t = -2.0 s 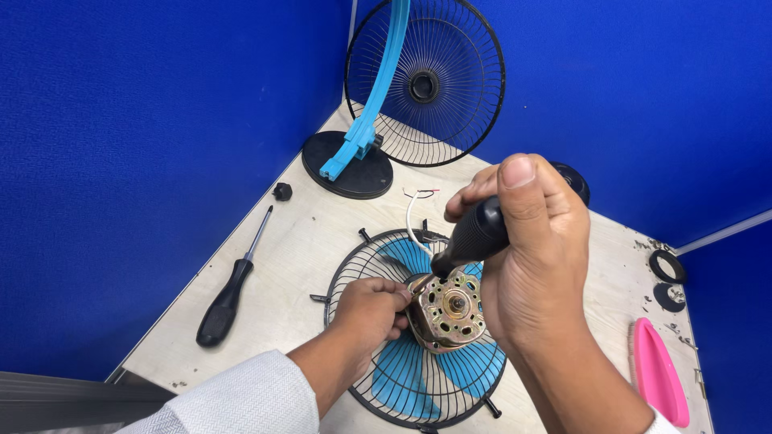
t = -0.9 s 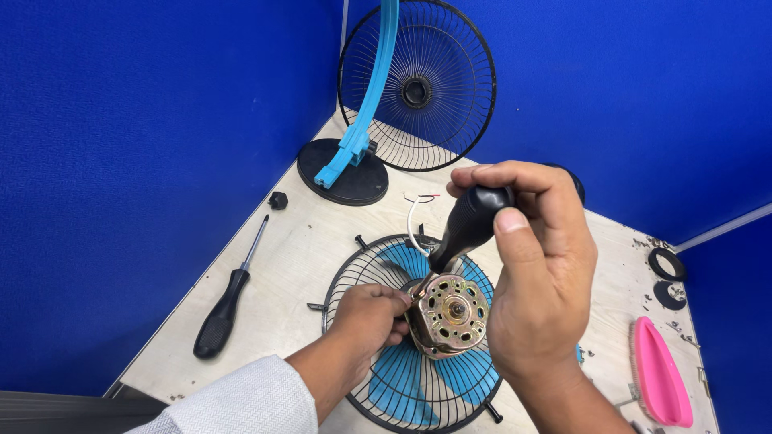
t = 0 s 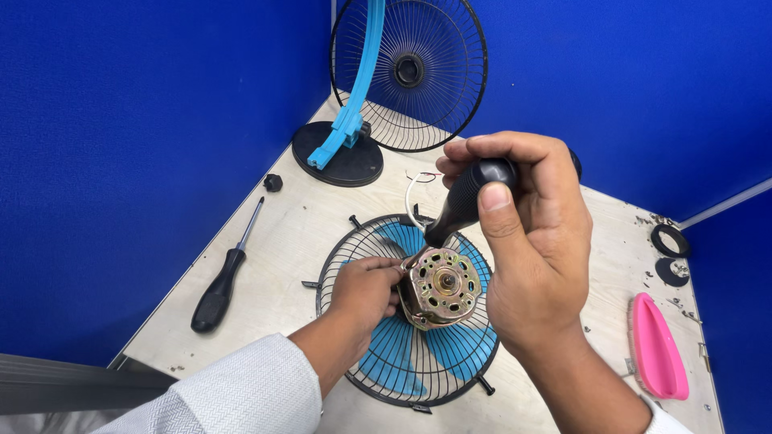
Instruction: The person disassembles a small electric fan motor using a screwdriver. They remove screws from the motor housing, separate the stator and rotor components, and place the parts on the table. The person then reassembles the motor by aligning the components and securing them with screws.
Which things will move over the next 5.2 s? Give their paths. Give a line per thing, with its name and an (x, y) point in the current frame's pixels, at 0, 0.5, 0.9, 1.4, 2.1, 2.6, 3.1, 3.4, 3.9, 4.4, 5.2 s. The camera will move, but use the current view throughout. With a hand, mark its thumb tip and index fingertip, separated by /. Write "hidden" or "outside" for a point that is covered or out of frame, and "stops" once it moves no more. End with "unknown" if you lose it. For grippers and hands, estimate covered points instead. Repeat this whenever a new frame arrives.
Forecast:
black-handled screwdriver: (458, 210) (465, 222) (471, 228) (481, 217) (522, 207) (534, 279) (453, 249) (457, 252) (461, 256) (539, 322) (657, 417)
metal fan motor with white cable: (439, 287) (441, 284) (440, 282) (445, 282) (448, 277) (451, 281) (432, 289) (433, 303) (437, 294) (461, 289) (464, 299)
left hand: (397, 271)/(409, 271) (399, 264)/(408, 267) (403, 260)/(412, 266) (411, 257)/(416, 268) (403, 262)/(412, 271) (411, 263)/(410, 256) (407, 264)/(411, 257) (418, 268)/(423, 260) (437, 259)/(429, 254) (475, 241)/(487, 247) (472, 265)/(448, 263)
right hand: (486, 180)/(482, 156) (489, 201)/(479, 162) (484, 223)/(462, 194) (495, 223)/(474, 194) (593, 185)/(607, 160) (560, 177)/(535, 174) (435, 255)/(439, 243) (421, 264)/(425, 251) (441, 259)/(453, 250) (487, 246)/(495, 244) (616, 338)/(621, 336)

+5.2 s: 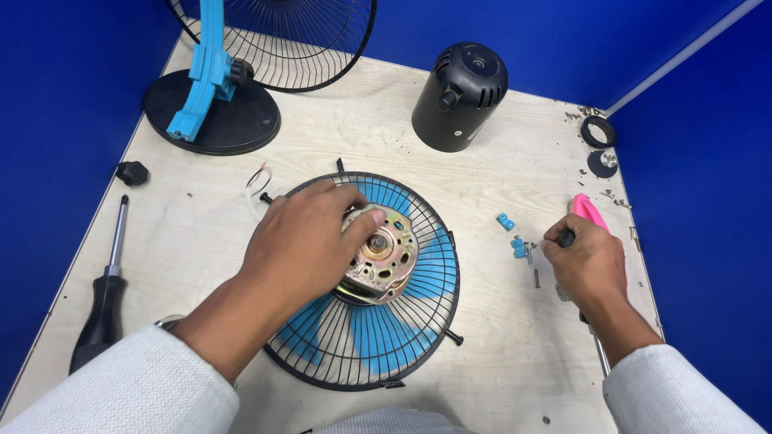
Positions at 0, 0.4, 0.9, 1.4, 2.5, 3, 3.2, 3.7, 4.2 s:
black-handled screwdriver: (586, 313) (580, 292) (436, 133) (339, 146) (326, 162) (331, 161) (324, 146) (329, 135) (329, 155)
metal fan motor with white cable: (376, 253) (371, 238) (354, 229) (370, 224) stops
left hand: (381, 211)/(357, 213) (322, 204)/(337, 223) (309, 231)/(307, 227) (319, 223)/(328, 218) stops
right hand: (545, 247)/(550, 244) (541, 204)/(536, 198) (458, 22)/outside (318, 99)/(338, 48) (313, 115)/(338, 69) (324, 112)/(344, 66) (321, 105)/(362, 26) (359, 82)/outside (316, 118)/(348, 68)

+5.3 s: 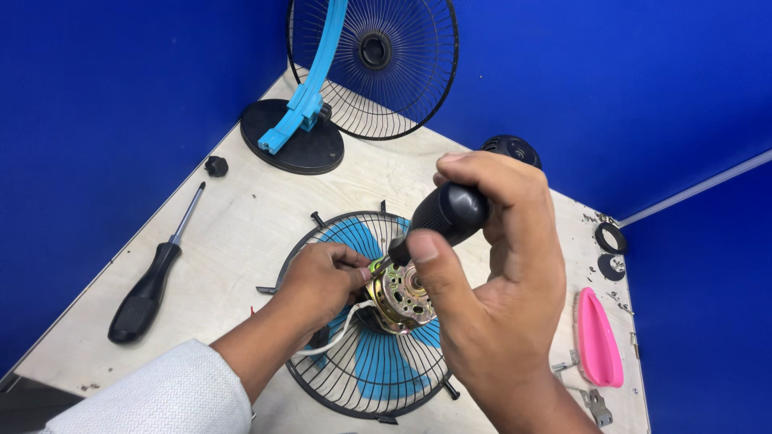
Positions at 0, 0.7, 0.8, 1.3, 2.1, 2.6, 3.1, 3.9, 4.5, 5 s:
black-handled screwdriver: (429, 227) (436, 219) (437, 219) (431, 219) (434, 216) (429, 214) (428, 214) (434, 221) stops
left hand: (367, 273)/(369, 270) (370, 273)/(372, 287) (372, 272)/(372, 285) (369, 273)/(362, 283) (368, 270)/(367, 283) (365, 268)/(370, 278) (367, 270)/(371, 281) (367, 266)/(366, 282) (364, 267)/(363, 278) (363, 262)/(365, 288)
right hand: (419, 224)/(448, 163) (473, 221)/(472, 156) (474, 218)/(472, 160) (432, 209)/(456, 159) (467, 204)/(484, 147) (481, 197)/(465, 137) (479, 194)/(469, 134) (439, 206)/(470, 146) (496, 211)/(480, 151) (486, 212)/(484, 153)

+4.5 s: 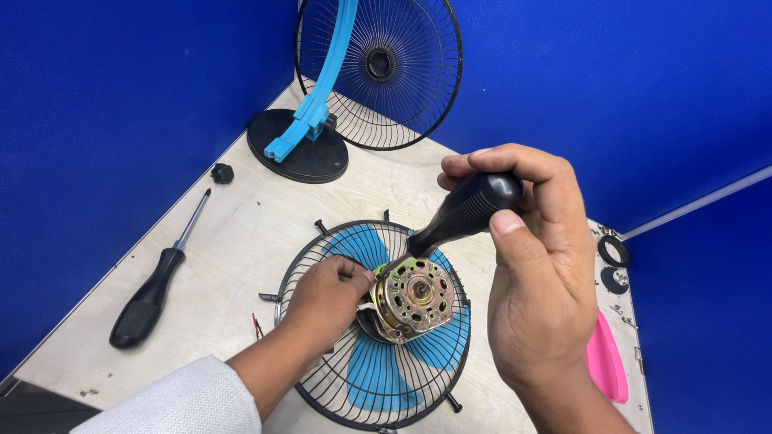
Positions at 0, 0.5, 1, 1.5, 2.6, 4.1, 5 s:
black-handled screwdriver: (446, 223) (445, 228) (496, 210) hidden (476, 339) hidden (552, 371)
metal fan motor with white cable: (413, 298) (411, 298) (414, 300) (399, 308) (404, 307) (417, 306) (414, 308)
left hand: (369, 274)/(368, 285) (368, 268)/(369, 294) (367, 280)/(375, 296) (369, 284)/(377, 294) (362, 267)/(353, 285) (408, 279)/(390, 281) (391, 289)/(372, 312)
right hand: (500, 219)/(484, 161) (491, 220)/(488, 163) (549, 149)/(585, 90) (384, 281)/(392, 269) (404, 261)/(415, 257) (537, 331)/(538, 332) (536, 348)/(536, 347)

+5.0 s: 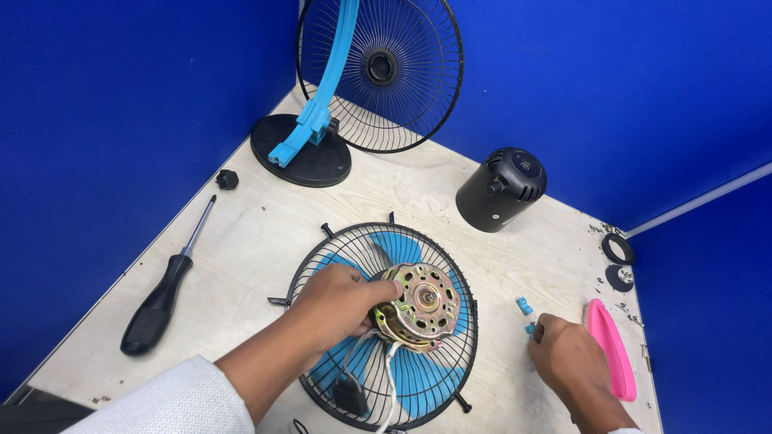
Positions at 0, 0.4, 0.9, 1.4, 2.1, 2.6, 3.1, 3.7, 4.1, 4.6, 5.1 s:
black-handled screwdriver: (557, 368) (556, 373) (554, 386) (557, 320) (562, 220) (479, 240) (445, 244) (461, 244) (455, 242) (450, 235) (445, 248)
left hand: (394, 287)/(376, 311) (396, 287)/(376, 287) (404, 279)/(387, 284) (371, 275)/(382, 274) (366, 288)/(373, 299) (372, 283)/(375, 297) (373, 281)/(378, 297) stops
right hand: (541, 345)/(541, 344) (534, 344)/(536, 338) (490, 292)/(498, 291) (400, 359)/(439, 258) (674, 158)/(658, 157) (519, 196)/(521, 200) (454, 207)/(451, 185) (468, 230)/(504, 176) (458, 225)/(492, 152) (452, 224)/(465, 145) (447, 251)/(447, 171)

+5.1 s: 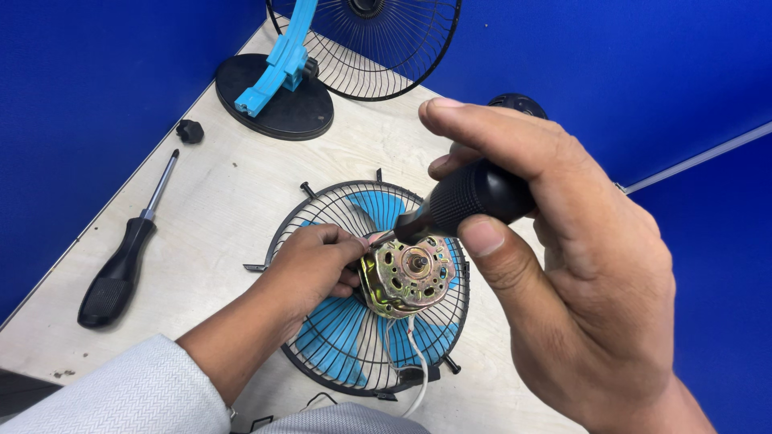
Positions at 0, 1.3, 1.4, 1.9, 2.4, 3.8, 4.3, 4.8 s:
black-handled screwdriver: (442, 211) (445, 191) (457, 201) (458, 194) (450, 191) (446, 189) (447, 189) (458, 182)
right hand: (444, 214)/(448, 108) (481, 186)/(492, 100) (478, 187)/(500, 112) (481, 188)/(517, 116) (468, 175)/(499, 114) (497, 182)/(513, 107) (498, 183)/(514, 108) (461, 170)/(528, 102)

